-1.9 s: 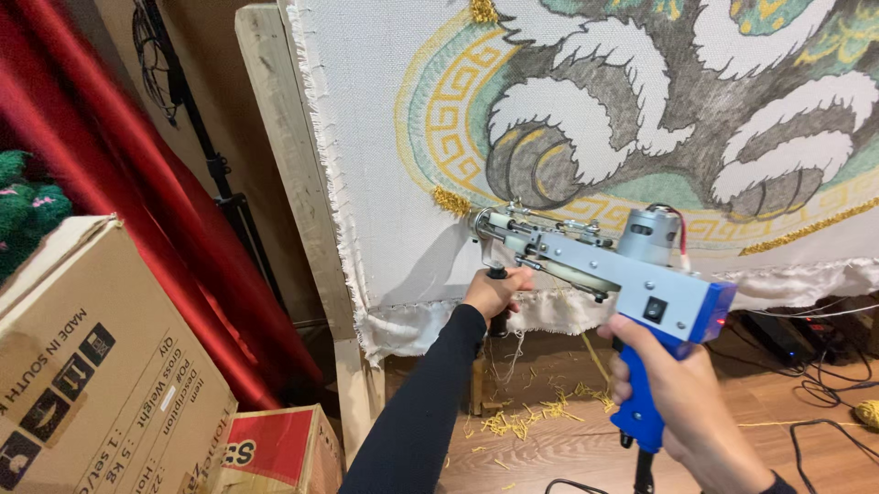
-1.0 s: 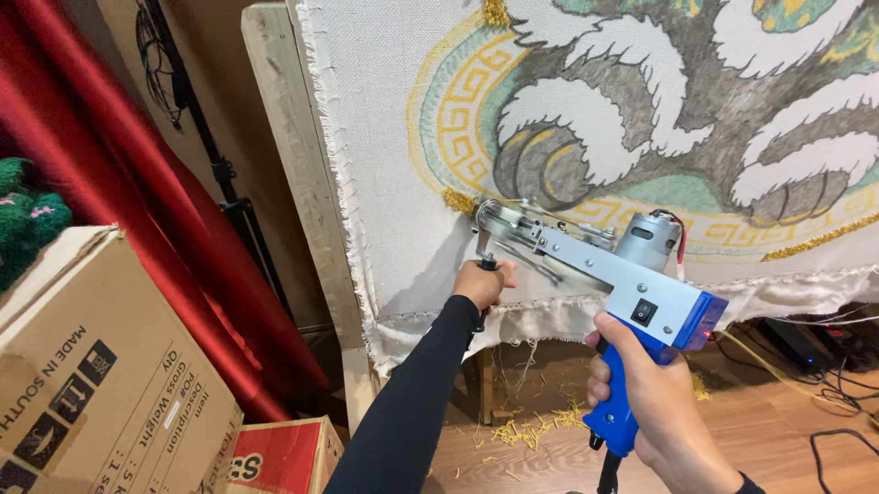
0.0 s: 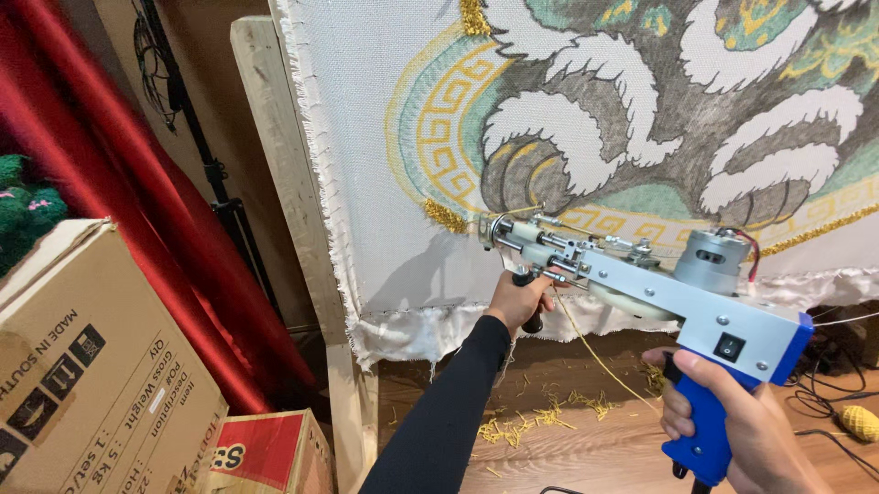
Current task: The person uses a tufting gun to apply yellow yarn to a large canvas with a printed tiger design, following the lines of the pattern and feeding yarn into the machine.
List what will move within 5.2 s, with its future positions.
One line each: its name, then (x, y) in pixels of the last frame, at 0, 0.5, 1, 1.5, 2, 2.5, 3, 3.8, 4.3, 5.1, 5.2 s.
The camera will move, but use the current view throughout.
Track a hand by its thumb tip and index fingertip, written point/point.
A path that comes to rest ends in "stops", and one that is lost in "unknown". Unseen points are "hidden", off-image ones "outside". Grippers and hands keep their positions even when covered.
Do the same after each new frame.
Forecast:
blue and silver tufting gun: (666, 299) (654, 308) (634, 300) (612, 289) (582, 290) (577, 290) (581, 282) (664, 293) (662, 292) (696, 290) (730, 294)
yellow yarn strand: (588, 349) (577, 358) (553, 357) (556, 344) (696, 397) (689, 397) (689, 397) (602, 327) (633, 344) (655, 361) (667, 370)
left hand: (556, 272)/(563, 288) (542, 291)/(547, 304) (531, 290)/(538, 297) (518, 280)/(522, 283) (498, 271)/(503, 274) (489, 269)/(488, 284) (490, 261)/(490, 269) (554, 281)/(549, 284) (547, 309)/(557, 306) (575, 300)/(571, 308) (591, 297)/(592, 291)
right hand: (684, 361)/(656, 359) (665, 360)/(641, 363) (639, 348)/(619, 355) (608, 334)/(592, 345) (566, 331)/(573, 339) (563, 326)/(559, 343) (568, 316)/(561, 335) (687, 354)/(665, 348) (706, 350)/(680, 358) (750, 341)/(696, 350) (775, 334)/(713, 303)

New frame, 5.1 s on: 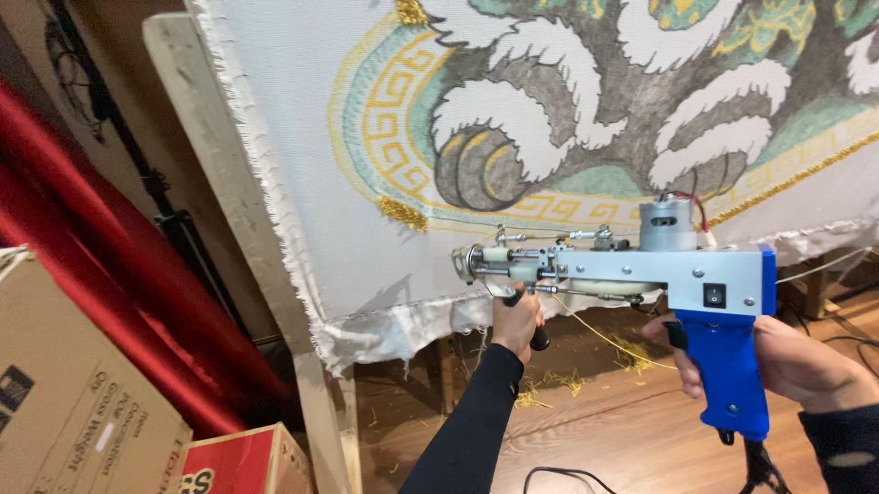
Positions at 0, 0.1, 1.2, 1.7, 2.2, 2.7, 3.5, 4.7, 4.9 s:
blue and silver tufting gun: (648, 269) (681, 270) (536, 264) (493, 276) (518, 245) (550, 254) (599, 302) (540, 286) (534, 289)
yellow yarn strand: (611, 343) (623, 350) (527, 351) (636, 153) (364, 479) (364, 479) (401, 393) (395, 362) (395, 362)
left hand: (538, 288)/(535, 297) (553, 284)/(554, 278) (419, 267)/(420, 265) (392, 265)/(391, 271) (396, 265)/(398, 258) (430, 274)/(435, 273) (493, 291)/(473, 308) (441, 280)/(436, 290) (424, 279)/(417, 297)
right hand: (698, 314)/(651, 328) (719, 305)/(663, 281) (787, 289)/(774, 286) (663, 17)/(627, 60) (584, 345)/(552, 314) (578, 302)/(555, 323) (595, 368)/(588, 355) (526, 342)/(527, 332) (516, 342)/(517, 335)

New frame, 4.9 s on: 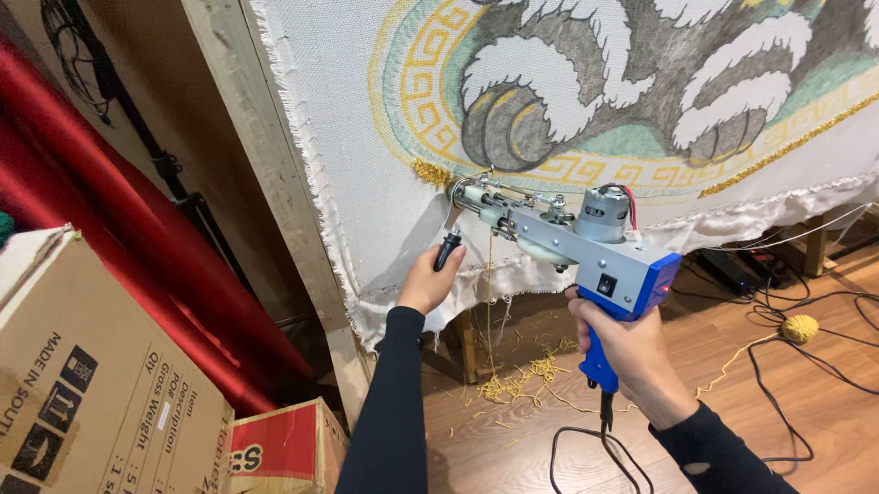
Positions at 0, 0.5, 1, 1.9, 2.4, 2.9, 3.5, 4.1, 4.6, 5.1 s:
blue and silver tufting gun: (584, 252) (582, 247) (603, 253) (652, 269) (641, 266) (608, 249) (579, 246) (585, 242) (647, 264) (665, 270)
yellow yarn strand: (490, 322) (490, 322) (490, 322) (524, 329) (522, 330) (504, 329) (504, 329) (504, 329) (523, 327) (546, 328)
left hand: (463, 250)/(454, 268) (463, 240)/(453, 257) (493, 250)/(476, 248) (533, 263)/(538, 271) (531, 267)/(528, 280) (497, 247)/(496, 251) (470, 242)/(461, 262) (470, 238)/(462, 254) (531, 251)/(524, 243) (542, 257)/(544, 258)
right hand: (575, 305)/(574, 298) (573, 298)/(571, 299) (598, 310)/(591, 299) (655, 334)/(638, 324) (643, 330)/(628, 321) (602, 306)/(597, 301) (571, 300)/(573, 301) (576, 297)/(574, 294) (649, 332)/(630, 317) (671, 338)/(651, 323)

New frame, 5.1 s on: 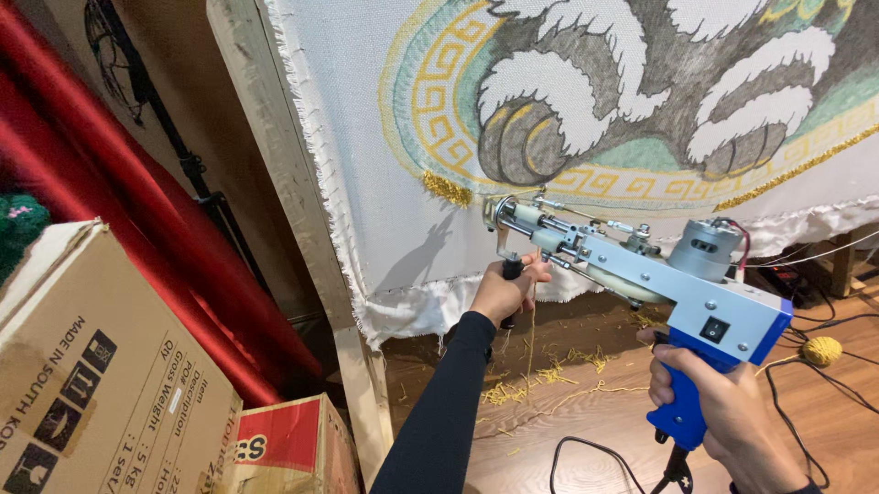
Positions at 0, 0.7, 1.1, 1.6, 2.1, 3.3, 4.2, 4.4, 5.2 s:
blue and silver tufting gun: (662, 283) (644, 274) (620, 265) (597, 254) (593, 249) (677, 281) (650, 273) (640, 267) (589, 268)
yellow yarn strand: (532, 336) (527, 330) (514, 331) (528, 315) (528, 315) (593, 331) (562, 325) (556, 322) (543, 312)
left hand: (541, 265)/(544, 266) (529, 264)/(533, 269) (516, 257)/(512, 253) (483, 249)/(477, 262) (480, 239)/(473, 258) (553, 260)/(560, 266) (542, 264)/(547, 270) (533, 260)/(537, 264) (478, 245)/(476, 257)
right hand: (662, 352)/(645, 336) (639, 337)/(626, 325) (615, 326)/(607, 316) (588, 307)/(588, 303) (582, 302)/(585, 302) (679, 349)/(659, 331) (650, 337)/(635, 327) (637, 330)/(624, 321) (585, 316)/(585, 307)

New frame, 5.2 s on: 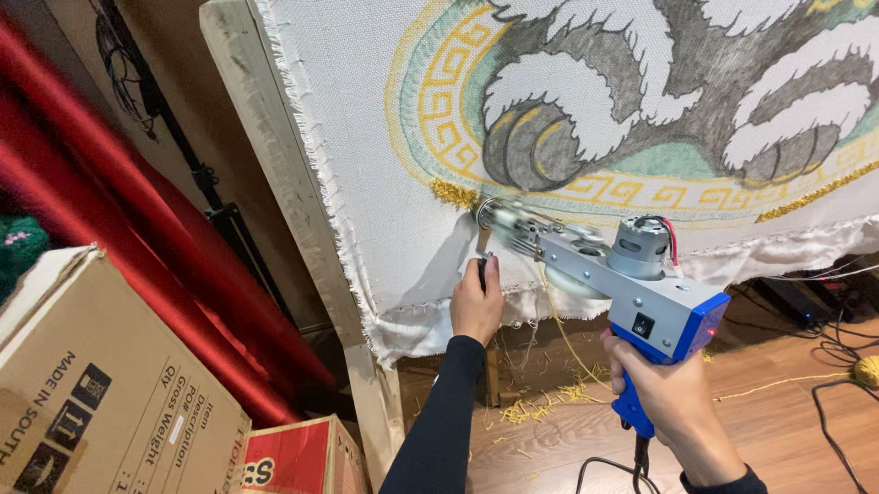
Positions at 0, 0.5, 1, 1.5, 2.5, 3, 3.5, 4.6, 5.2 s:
blue and silver tufting gun: (615, 288) (621, 280) (683, 290) (716, 302) (781, 287) (596, 284) (582, 279) (691, 261) (705, 291)
yellow yarn strand: (563, 336) (563, 336) (832, 369) (693, 335) (665, 323) outside (815, 143) (512, 379) (545, 364)
left hand: (492, 260)/(491, 272) (494, 248)/(489, 262) (559, 267)/(550, 262) (591, 278)/(595, 280) (594, 252)/(595, 243) (502, 254)/(503, 264) (485, 247)/(482, 267) (530, 258)/(535, 257) (561, 275)/(564, 278)
right hand: (611, 342)/(611, 332) (615, 333)/(611, 327) (689, 360)/(672, 340) (739, 379)/(724, 357) (666, 366)/(664, 358) outside outside (704, 314)/(673, 326) (706, 346)/(713, 357)

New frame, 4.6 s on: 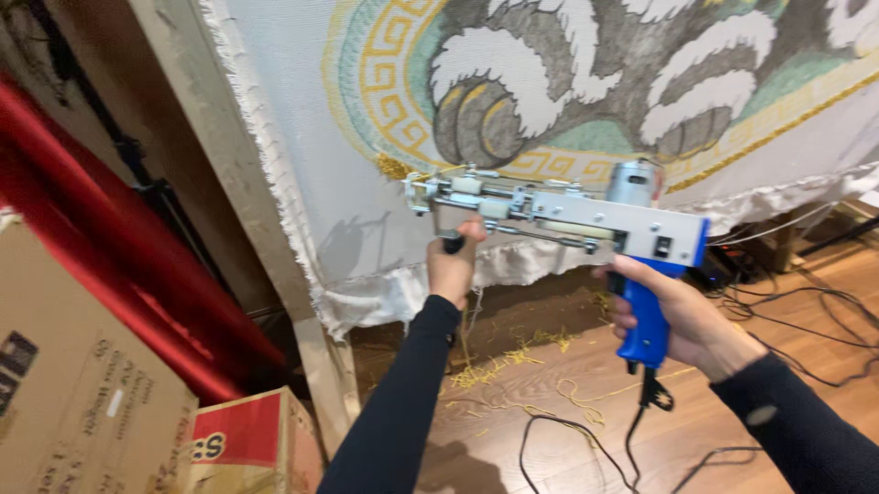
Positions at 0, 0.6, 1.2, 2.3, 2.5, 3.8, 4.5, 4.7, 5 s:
blue and silver tufting gun: (611, 222) (623, 248) (617, 246) (565, 249) (564, 249) (619, 251) (625, 256) (616, 255) (616, 251)
yellow yarn strand: (464, 343) (493, 325) (496, 321) (479, 310) (479, 310) (481, 319) (502, 318) stops
left hand: (476, 229)/(481, 229) (504, 244)/(508, 248) (504, 247)/(506, 253) (455, 244)/(451, 256) (452, 241)/(447, 254) (513, 241)/(510, 240) (517, 247)/(521, 257) (514, 252)/(517, 263) (514, 253)/(515, 262)
right hand: (620, 266)/(597, 280) (621, 292)/(628, 302) (613, 288)/(621, 298) (551, 284)/(562, 285) (550, 282)/(558, 287) (620, 294)/(607, 298) (631, 298)/(620, 305) (621, 300)/(614, 309) (621, 296)/(612, 305)

